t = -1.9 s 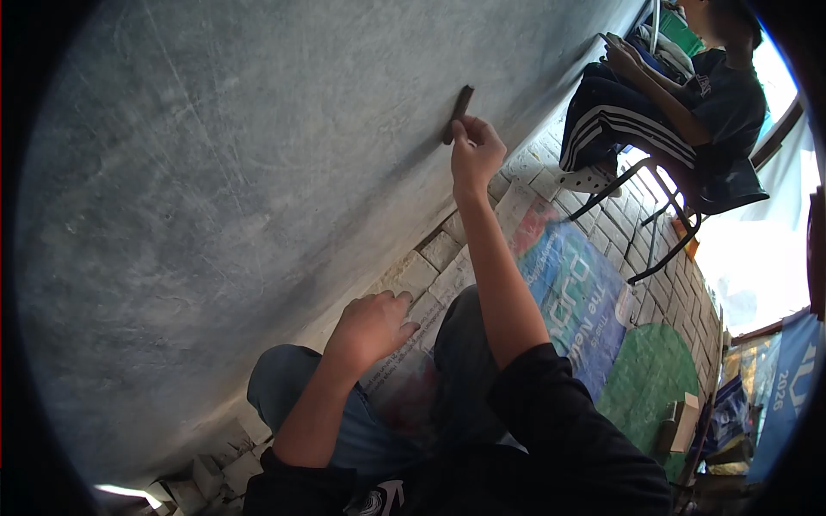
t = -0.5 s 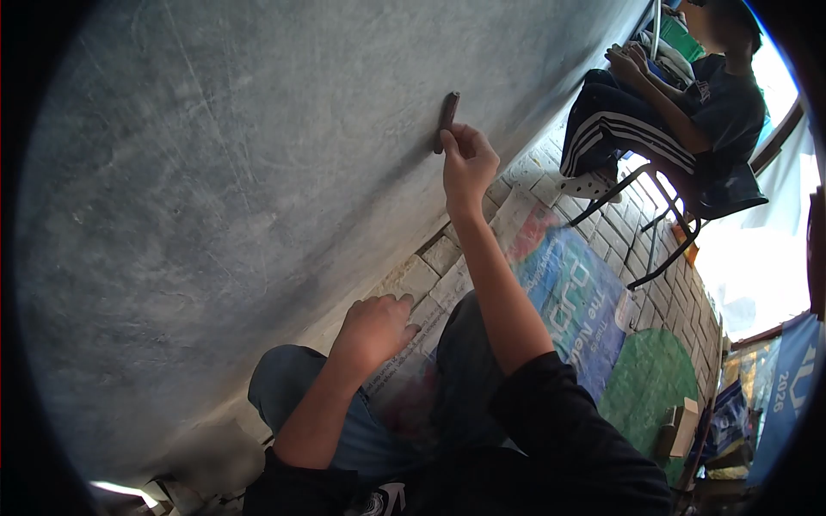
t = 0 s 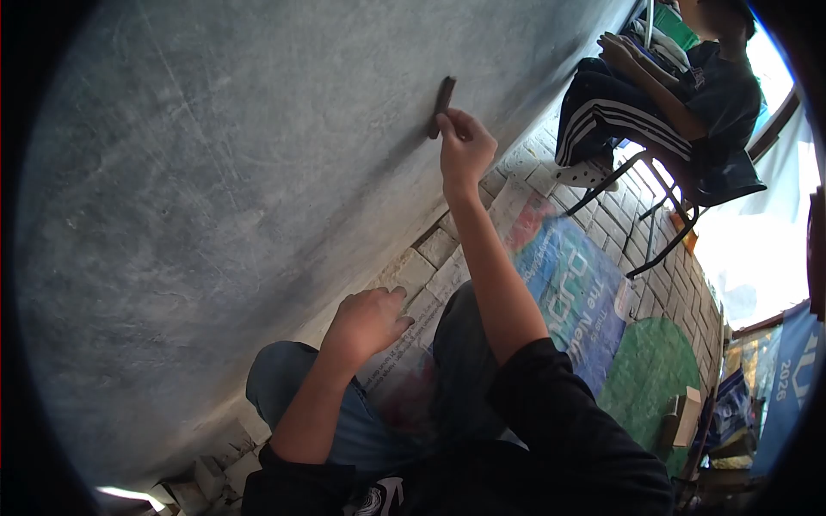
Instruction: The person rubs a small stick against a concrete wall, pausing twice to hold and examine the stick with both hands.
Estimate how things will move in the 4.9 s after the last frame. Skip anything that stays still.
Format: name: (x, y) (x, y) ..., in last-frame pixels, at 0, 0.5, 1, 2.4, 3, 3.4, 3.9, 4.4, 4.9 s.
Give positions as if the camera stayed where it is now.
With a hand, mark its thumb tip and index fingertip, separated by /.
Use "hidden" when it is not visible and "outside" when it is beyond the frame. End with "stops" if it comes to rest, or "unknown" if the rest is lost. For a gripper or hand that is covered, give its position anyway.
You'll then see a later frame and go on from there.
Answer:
small dark brown stick: (441, 107) (440, 102) (443, 100) (403, 115) (408, 119) (393, 125) (395, 124) (451, 104) (462, 113)
right hand: (448, 116)/(451, 111) (449, 112)/(453, 106) (445, 113)/(450, 107) (428, 124)/(427, 116) (435, 119)/(436, 111) (423, 126)/(422, 119) (426, 126)/(425, 117) (445, 119)/(449, 114) (455, 123)/(460, 119)

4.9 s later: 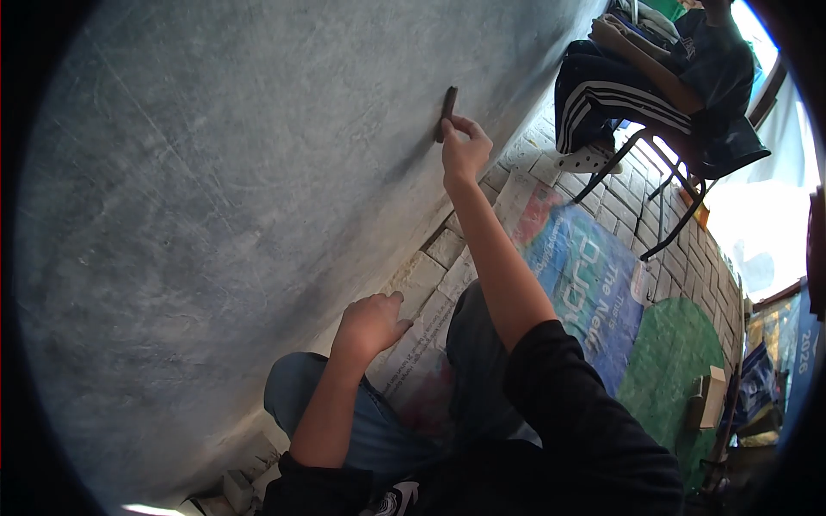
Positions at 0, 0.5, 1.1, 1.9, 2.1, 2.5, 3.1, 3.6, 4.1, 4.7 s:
small dark brown stick: (447, 114) (458, 125) (401, 121) (410, 136) (427, 156) (438, 137) (443, 133) (453, 128) (400, 141) (443, 112)
right hand: (440, 124)/(446, 120) (455, 132)/(459, 129) (404, 133)/(410, 124) (418, 147)/(420, 148) (424, 150)/(424, 156) (432, 136)/(433, 138) (438, 134)/(440, 136) (449, 132)/(449, 136) (415, 149)/(417, 138) (450, 122)/(453, 116)

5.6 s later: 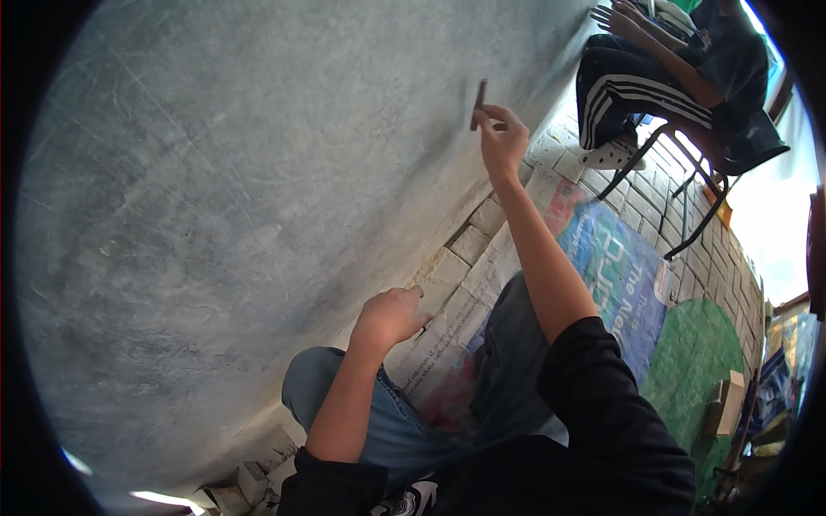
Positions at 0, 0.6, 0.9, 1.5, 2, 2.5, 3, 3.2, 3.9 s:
small dark brown stick: (478, 104) (447, 116) (392, 137) (381, 159) (382, 165) (406, 149) (379, 173) (407, 146) (401, 155)
right hand: (481, 113)/(484, 109) (453, 127)/(457, 120) (410, 140)/(410, 132) (415, 149)/(409, 142) (422, 154)/(403, 144) (434, 147)/(421, 138) (421, 158)/(409, 156) stops

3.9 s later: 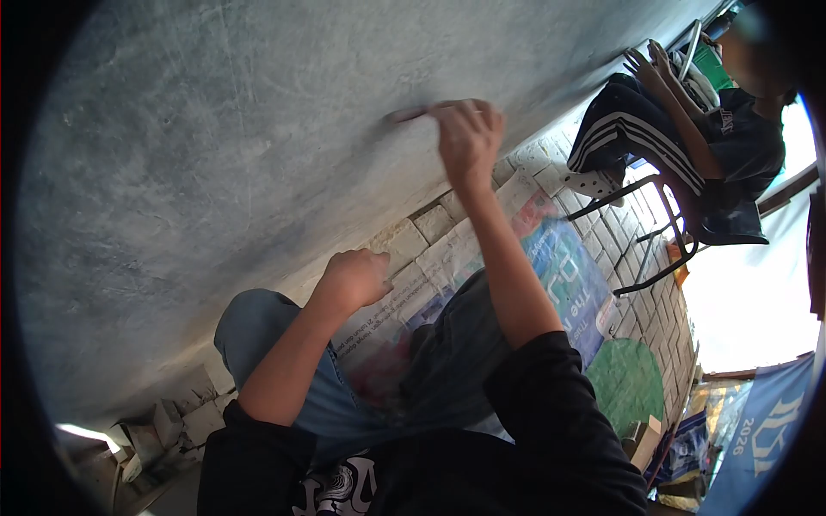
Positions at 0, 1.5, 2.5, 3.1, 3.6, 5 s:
small dark brown stick: (417, 112) (433, 104) (372, 129) (493, 81) (413, 109) (411, 95)
left hand: (390, 290)/(380, 268) (393, 292)/(378, 277) (398, 298)/(386, 278) (393, 297)/(381, 279) (396, 294)/(387, 271) (369, 296)/(360, 278)
right hand: (439, 122)/(426, 111) (445, 114)/(437, 110) (421, 129)/(401, 120) (487, 95)/(492, 85) (419, 116)/(421, 117) (408, 110)/(421, 99)

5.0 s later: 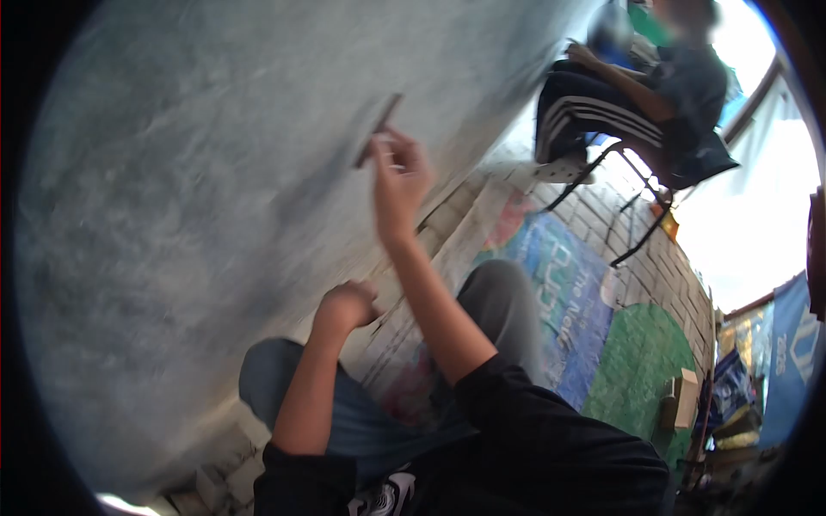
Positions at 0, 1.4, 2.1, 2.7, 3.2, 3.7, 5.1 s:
small dark brown stick: (378, 130) (394, 182) (315, 129) (400, 174) (386, 149) (387, 127) (428, 171)
left hand: (381, 312)/(369, 299) (375, 307)/(365, 292) (375, 308)/(361, 297) (375, 303)/(366, 292) (376, 303)/(366, 289) (377, 301)/(366, 288) (377, 295)/(366, 281)
right hand: (378, 142)/(386, 132) (394, 184)/(400, 180) (323, 156)/(325, 131) (398, 180)/(409, 168) (386, 158)/(400, 143) (392, 137)/(410, 120) (426, 171)/(435, 165)

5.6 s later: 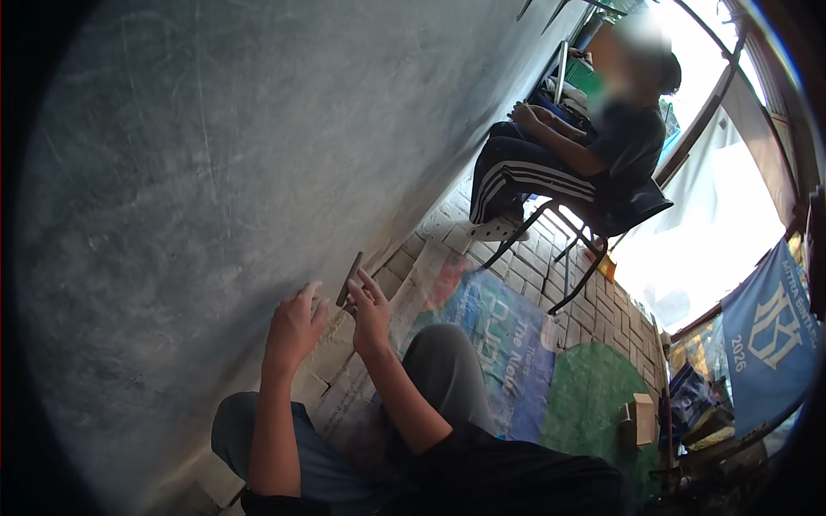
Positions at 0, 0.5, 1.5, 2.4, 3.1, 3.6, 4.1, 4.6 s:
small dark brown stick: (350, 279) (343, 295) (314, 315) (313, 283) (289, 231) (284, 243) (306, 227) (327, 201)
left hand: (324, 302)/(317, 287) (335, 301)/(335, 286) (311, 311)/(315, 309) (306, 286)/(314, 281) (327, 364)/(306, 353) (335, 370)/(316, 357) (330, 370)/(312, 357) (339, 368)/(322, 355)
right hand: (353, 280)/(359, 267) (349, 303)/(346, 289) (318, 318)/(323, 303) (317, 290)/(321, 287) (289, 235)/(302, 240) (285, 246)/(297, 250) (304, 229)/(317, 238) (329, 198)/(331, 215)

